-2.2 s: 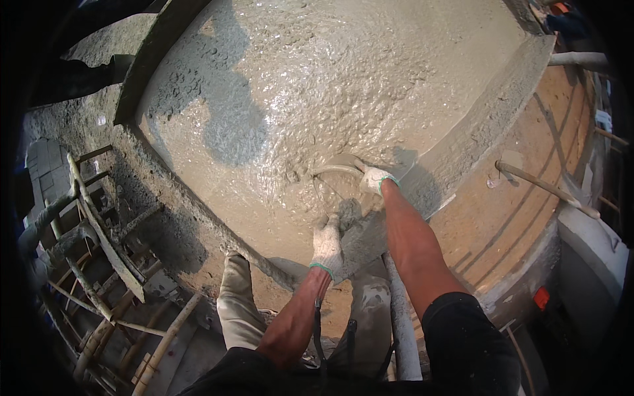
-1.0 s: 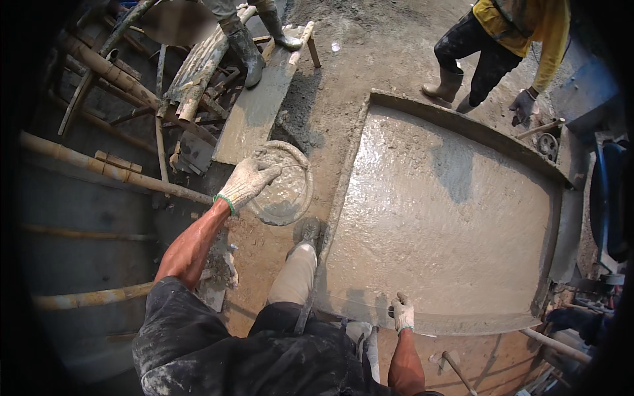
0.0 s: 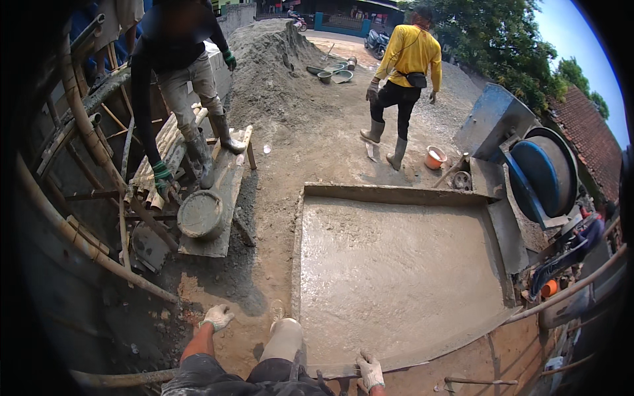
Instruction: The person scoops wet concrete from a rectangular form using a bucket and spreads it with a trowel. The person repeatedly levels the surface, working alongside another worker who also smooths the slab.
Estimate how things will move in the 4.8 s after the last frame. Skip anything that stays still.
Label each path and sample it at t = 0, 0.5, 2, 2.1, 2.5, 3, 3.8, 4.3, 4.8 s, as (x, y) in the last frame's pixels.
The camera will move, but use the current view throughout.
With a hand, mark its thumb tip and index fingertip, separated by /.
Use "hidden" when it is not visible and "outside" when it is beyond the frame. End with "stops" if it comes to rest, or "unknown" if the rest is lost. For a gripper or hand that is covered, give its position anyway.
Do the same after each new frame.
left hand: (233, 318)/(226, 312) (251, 376)/(246, 372) (273, 359)/(271, 355) (273, 360)/(270, 356) (258, 381)/(255, 381) (261, 371)/(261, 370) (270, 374)/(268, 370) (270, 373)/(267, 371) (265, 369)/(265, 371)
right hand: (358, 362)/(361, 356) outside outside outside unknown

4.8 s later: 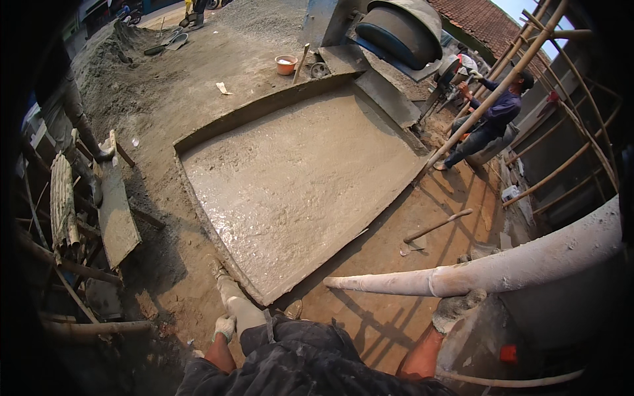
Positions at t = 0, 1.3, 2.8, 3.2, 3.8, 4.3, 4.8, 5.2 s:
cement-coated bucket with wire handle: hidden hidden hidden hidden hidden (253, 153) (253, 153) (255, 180)
left hand: (233, 318)/(235, 321) (235, 319)/(237, 323) (238, 318)/(236, 318) (233, 315)/(232, 315) (223, 296)/(223, 297) (214, 237)/(216, 239) (224, 253)/(225, 252) (241, 267)/(243, 271)
right hand: (484, 287)/(479, 258) (472, 277)/(494, 266) (465, 257)/(489, 250) (471, 269)/(493, 260) (478, 277)/(498, 269) (492, 243)/(521, 236) (289, 216)/(294, 222) (291, 194)/(292, 193)

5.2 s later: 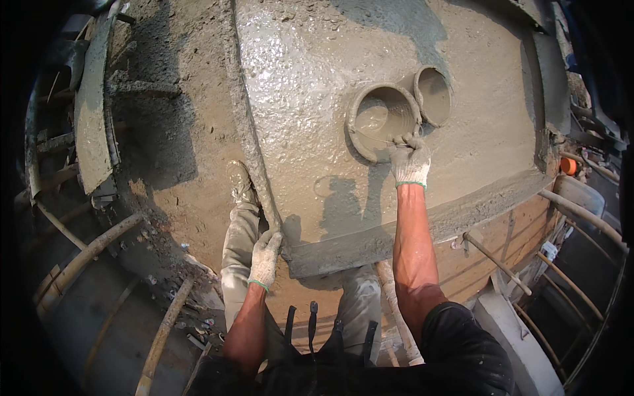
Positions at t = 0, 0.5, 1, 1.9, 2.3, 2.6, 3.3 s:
cement-coated bucket with wire handle: (383, 122) (323, 208) (273, 67) (320, 218) (138, 259) (59, 174) (74, 141)
left hand: (278, 234)/(279, 229) (320, 192)/(313, 182) (279, 81)/(294, 66) (234, 197)/(222, 182) (229, 325)/(225, 323) (291, 337)/(292, 330) (211, 306)/(211, 299)
right hand: (413, 144)/(412, 137) (344, 211)/(335, 209) (308, 104)/(295, 109) (345, 208)/(342, 209) (175, 279)/(206, 248) (40, 212)/(51, 182) (295, 134)/(307, 124)

